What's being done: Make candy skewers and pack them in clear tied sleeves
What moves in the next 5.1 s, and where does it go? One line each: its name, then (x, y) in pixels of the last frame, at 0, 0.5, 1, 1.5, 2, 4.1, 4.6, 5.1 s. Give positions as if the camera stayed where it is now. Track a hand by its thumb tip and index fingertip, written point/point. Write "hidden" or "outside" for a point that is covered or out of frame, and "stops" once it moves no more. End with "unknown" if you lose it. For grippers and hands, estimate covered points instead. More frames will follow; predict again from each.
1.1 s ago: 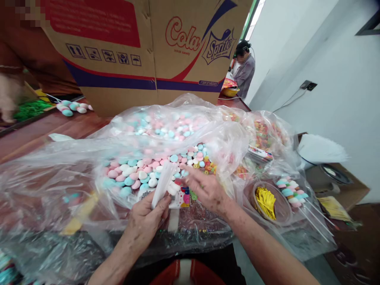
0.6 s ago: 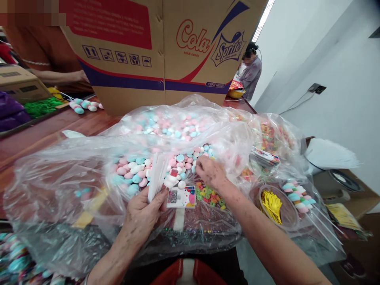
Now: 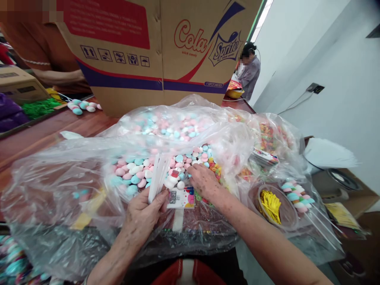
bunch of white sticks with partly made candy skewer: (160, 177) (158, 178) (166, 180) (171, 180) (179, 181) (166, 176) (163, 178) (173, 180)
blue and white marshmallow: hidden hidden hidden hidden (198, 167) (182, 173) (180, 174) (186, 177)
left hand: (168, 190)/(163, 204) (168, 191)/(163, 203) (172, 193)/(170, 201) (174, 194)/(171, 203) (179, 194)/(178, 202) (174, 191)/(170, 206) (172, 191)/(168, 204) (176, 196)/(170, 208)
right hand: (193, 176)/(187, 174) (197, 169)/(194, 166) (201, 172)/(196, 171) (199, 174)/(195, 173) (198, 168)/(201, 165) (207, 183)/(203, 185) (202, 180)/(197, 180) (200, 174)/(198, 173)

